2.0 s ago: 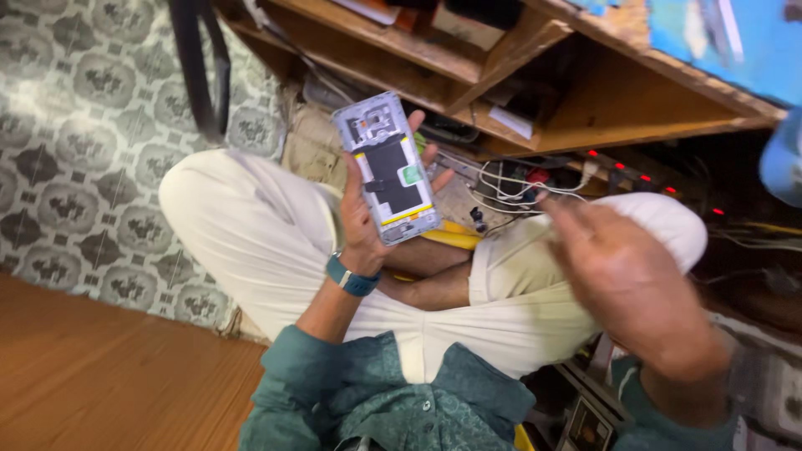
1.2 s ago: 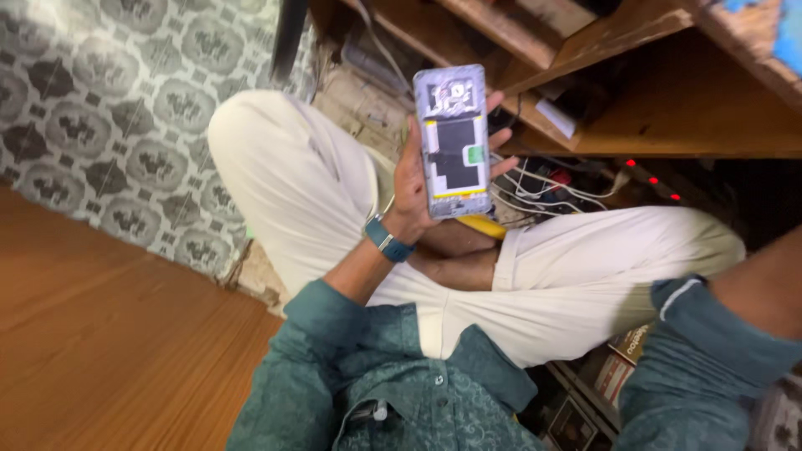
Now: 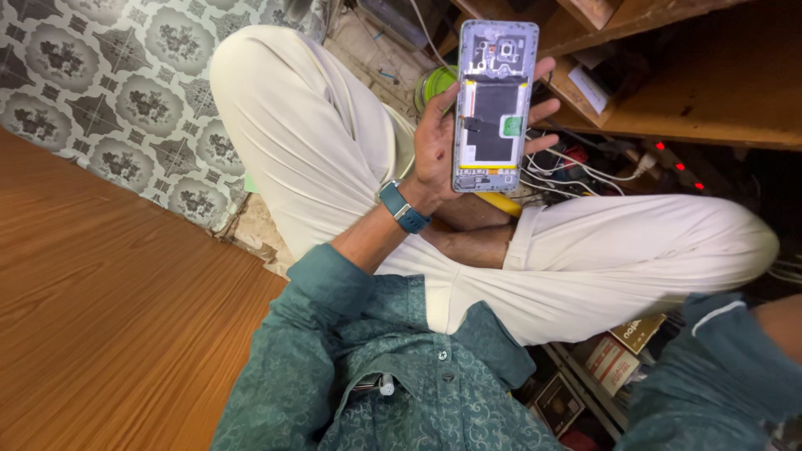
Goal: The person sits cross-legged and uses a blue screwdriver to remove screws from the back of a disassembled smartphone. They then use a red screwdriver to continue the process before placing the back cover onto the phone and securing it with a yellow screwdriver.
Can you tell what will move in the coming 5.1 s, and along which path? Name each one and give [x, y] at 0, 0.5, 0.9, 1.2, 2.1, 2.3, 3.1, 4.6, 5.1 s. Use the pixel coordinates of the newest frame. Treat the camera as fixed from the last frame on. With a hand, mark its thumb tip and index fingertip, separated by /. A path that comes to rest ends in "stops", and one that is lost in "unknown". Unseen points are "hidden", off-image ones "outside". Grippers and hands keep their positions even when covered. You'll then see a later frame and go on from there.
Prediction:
red screwdriver: hidden hidden [562, 186] [565, 185] [546, 188] [534, 199] [518, 188] [559, 173] [556, 177]
right hand: [743, 146]/outside [663, 169]/[801, 172] [533, 186]/[629, 190] [534, 182]/[630, 190] [519, 183]/[608, 190] [508, 189]/[581, 200] [524, 192]/[558, 187] [528, 168]/[631, 177] [526, 170]/[622, 182]

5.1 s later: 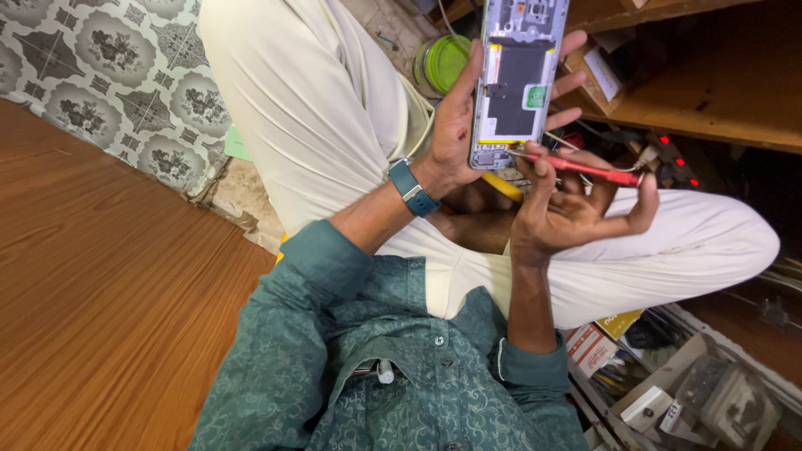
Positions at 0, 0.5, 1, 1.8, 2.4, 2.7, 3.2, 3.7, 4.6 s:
red screwdriver: [576, 167] [556, 168] [540, 175] [546, 149] [570, 154] [592, 151] [525, 118] [537, 176] [523, 213]
small black phone component: [494, 91] [492, 89] [485, 94] [491, 89] [490, 90] [490, 89] [499, 105] [521, 124] [513, 160]
left hand: [472, 44]/[548, 26] [471, 47]/[544, 32] [463, 48]/[540, 35] [464, 44]/[544, 28] [466, 42]/[544, 26] [466, 45]/[544, 30] [474, 47]/[555, 47] [475, 51]/[551, 39] [473, 47]/[553, 39]
right hand: [544, 157]/[646, 176] [541, 170]/[590, 181] [523, 162]/[585, 169] [546, 151]/[591, 154] [550, 154]/[634, 157] [556, 153]/[672, 160] [506, 115]/[521, 90] [525, 138]/[544, 119] [524, 171]/[580, 163]

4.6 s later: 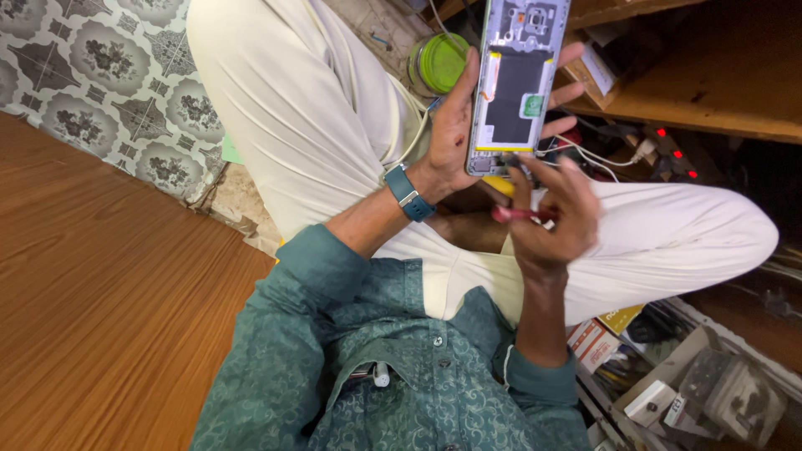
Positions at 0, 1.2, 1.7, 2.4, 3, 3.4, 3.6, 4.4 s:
red screwdriver: [520, 214] [541, 232] [512, 218] [528, 193] [500, 204] [509, 218] [602, 208] [509, 153]
small black phone component: [510, 160] [527, 176] [507, 166] [521, 145] [509, 118] stops
right hand: [521, 171]/[577, 164] [523, 180]/[556, 177] [520, 182]/[526, 173] [526, 150]/[550, 137] [504, 184]/[507, 159] [522, 193]/[524, 182] [580, 199]/[587, 172] [509, 139]/[523, 112]

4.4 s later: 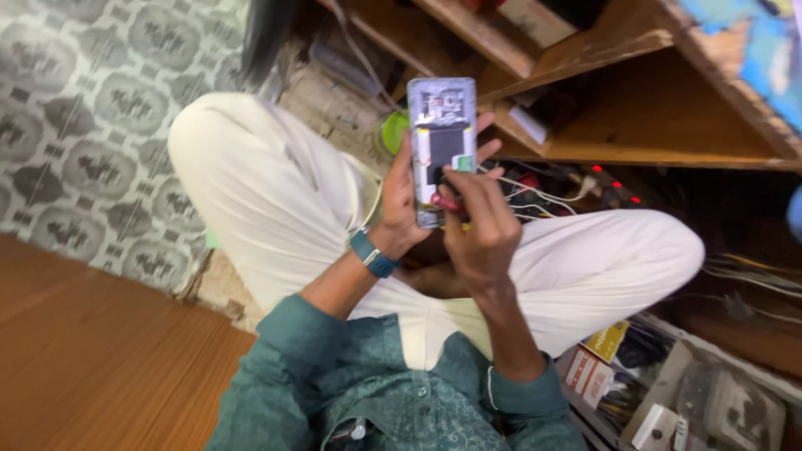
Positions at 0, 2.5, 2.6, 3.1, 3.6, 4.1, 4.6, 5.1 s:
opened smartphone: [444, 148] [460, 153] [465, 158] [457, 175] [489, 214] [468, 214] [471, 209] [471, 197]
white charging cable: hidden hidden hidden [544, 123] [546, 88] [417, 128] [414, 122] [422, 167]
left hand: [402, 127]/[467, 105] [423, 128]/[491, 115] [427, 133]/[496, 127] [429, 144]/[502, 147] [494, 210]/[501, 160] [449, 157]/[496, 166] [446, 152]/[482, 153] [491, 216]/[479, 159]
right hand: [447, 191]/[452, 169] outside [129, 12]/[130, 15] [639, 233]/[606, 235] [658, 134]/[664, 124] [509, 173]/[515, 167] [512, 170]/[518, 164] [535, 217]/[540, 210]

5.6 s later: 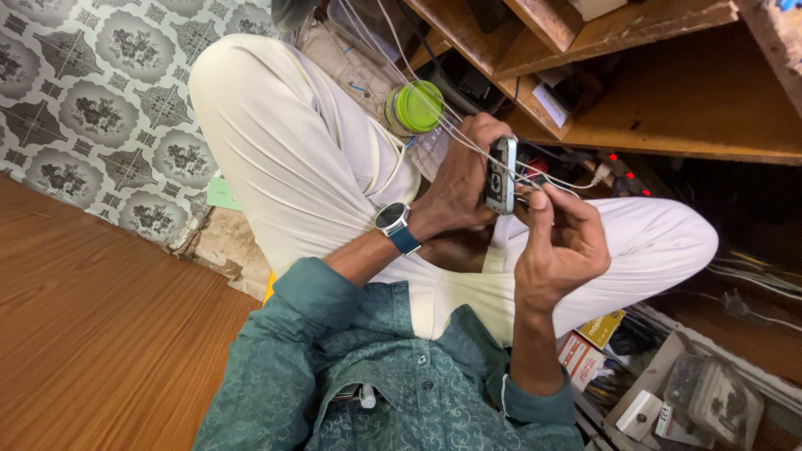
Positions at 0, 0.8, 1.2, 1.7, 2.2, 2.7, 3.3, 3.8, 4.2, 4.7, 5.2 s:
opened smartphone: [500, 175] [480, 231] [392, 260] [295, 266] [296, 264] [299, 263] [301, 260] [310, 258] [302, 260] [299, 256] [303, 266]
left hand: [518, 188]/[510, 130] [509, 244]/[535, 237] [432, 253]/[420, 239] [334, 243]/[308, 236] [332, 245]/[311, 234] [335, 244]/[310, 238] [336, 250]/[319, 239] [337, 253]/[312, 243] [336, 255]/[314, 241] [332, 252]/[320, 238] [335, 247]/[331, 233]
right hand: [538, 193]/[548, 188] [558, 210]/[554, 179] [464, 229]/[458, 216] [358, 215]/[356, 208] [356, 210]/[350, 202] [352, 207]/[353, 200] [357, 228]/[360, 216] [356, 233]/[363, 227] [354, 235]/[362, 230] [360, 228]/[358, 218] [469, 181]/[467, 173]

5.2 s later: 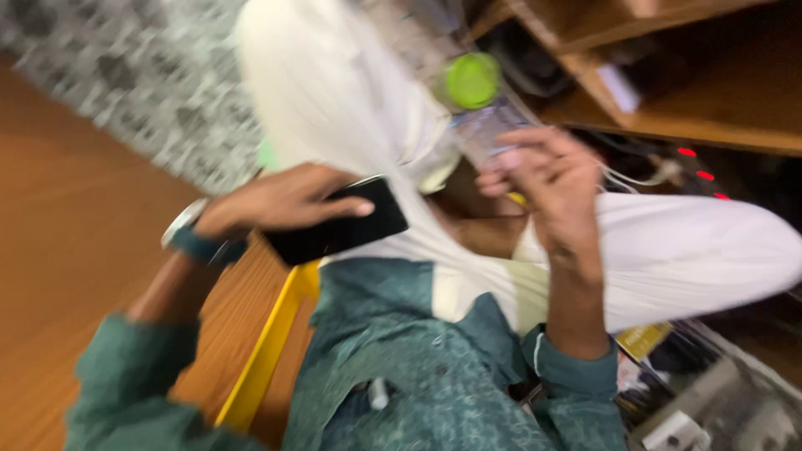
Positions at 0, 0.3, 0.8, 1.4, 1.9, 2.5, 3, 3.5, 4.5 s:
opened smartphone: [336, 223] [405, 212] [424, 175] [451, 179] [504, 173] [497, 163] [503, 186] [506, 178] [501, 156]
yellow and black screwdriver: hidden hidden hidden hidden hidden [742, 196] [589, 225] [564, 247] [579, 245]
left hand: [369, 207]/[367, 195] [409, 182]/[425, 174] [403, 121]/[426, 111] [460, 128]/[448, 88] [490, 114]/[493, 74] [518, 211]/[504, 111] [515, 211]/[514, 152] [514, 209]/[518, 145] [517, 121]/[487, 81]
right hand: [519, 154]/[517, 145] outside [787, 94]/[786, 66] [581, 166]/[592, 138] unknown

